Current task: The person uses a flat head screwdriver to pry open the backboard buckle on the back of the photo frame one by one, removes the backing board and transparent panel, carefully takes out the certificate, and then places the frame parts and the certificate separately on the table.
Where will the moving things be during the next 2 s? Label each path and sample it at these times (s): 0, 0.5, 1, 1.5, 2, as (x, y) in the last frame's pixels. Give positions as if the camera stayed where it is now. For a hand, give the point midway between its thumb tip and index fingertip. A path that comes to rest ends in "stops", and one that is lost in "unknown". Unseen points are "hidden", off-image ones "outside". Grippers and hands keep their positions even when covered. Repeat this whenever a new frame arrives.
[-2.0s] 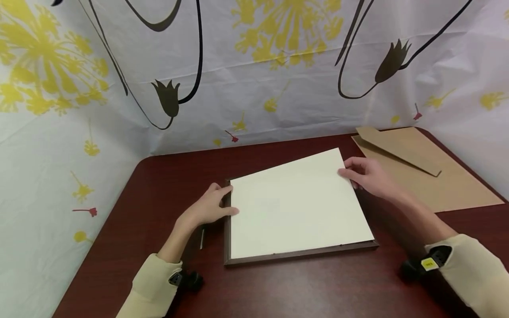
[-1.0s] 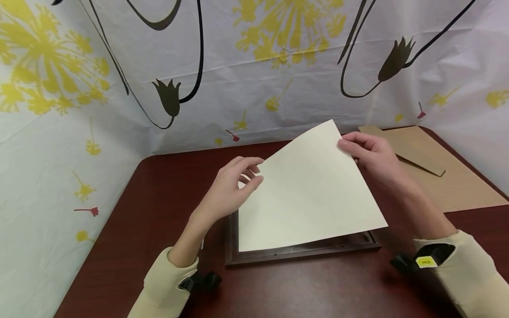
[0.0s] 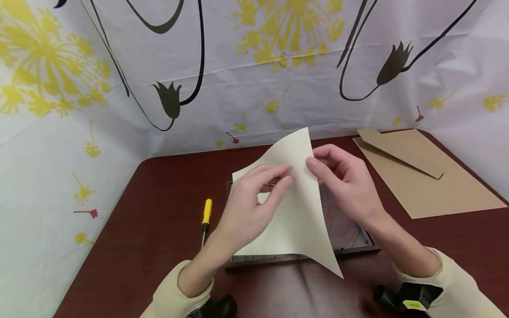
cream paper certificate: (294, 203) (285, 208) (271, 179) (263, 161) (254, 140)
left hand: (297, 176) (304, 176) (274, 166) (249, 160) (198, 148)
right hand: (312, 161) (302, 169) (302, 166) (307, 155) (311, 156)

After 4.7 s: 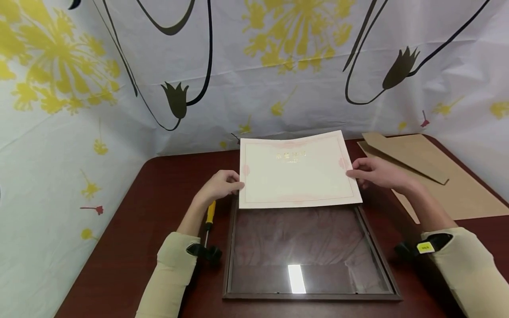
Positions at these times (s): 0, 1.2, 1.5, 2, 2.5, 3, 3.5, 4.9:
cream paper certificate: (296, 172) (306, 165) stops
left hand: (247, 186) (258, 177) (261, 182) (263, 188) (261, 186) (248, 184) (240, 192) (242, 194)
right hand: (355, 176) (363, 166) (362, 170) (365, 173) (366, 168) (359, 175) (353, 190) (357, 197)

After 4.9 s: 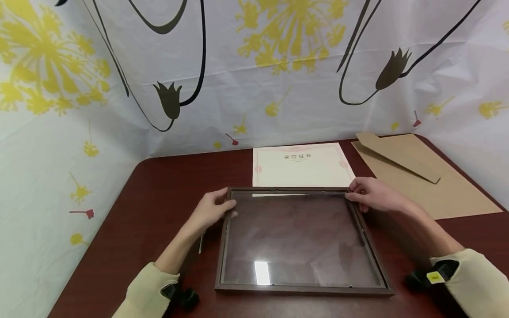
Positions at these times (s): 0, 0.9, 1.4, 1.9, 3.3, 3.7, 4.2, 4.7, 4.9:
transparent plastic panel: (297, 238) (296, 234) (296, 235) (297, 239) (297, 241) (296, 241) (285, 241) (271, 241) (266, 241)
left hand: (237, 196) (234, 185) (236, 191) (237, 198) (236, 203) (238, 210) (233, 210) (220, 210) (215, 210)

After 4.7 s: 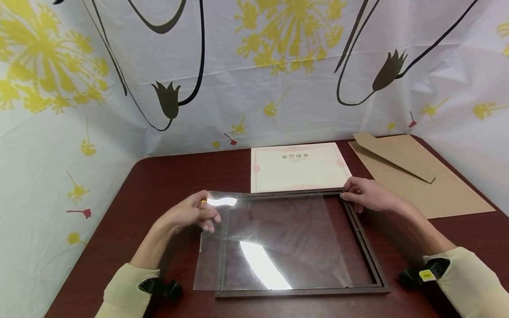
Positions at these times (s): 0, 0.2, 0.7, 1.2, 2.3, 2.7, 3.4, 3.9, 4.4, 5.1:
transparent plastic panel: (269, 240) (264, 240) (250, 240) (229, 240) (194, 211) (188, 183) (182, 157) (185, 169) (186, 177) (188, 182)
left hand: (218, 209) (214, 209) (204, 209) (184, 208) (143, 189) (125, 162) (123, 141) (136, 149) (137, 154) (144, 161)

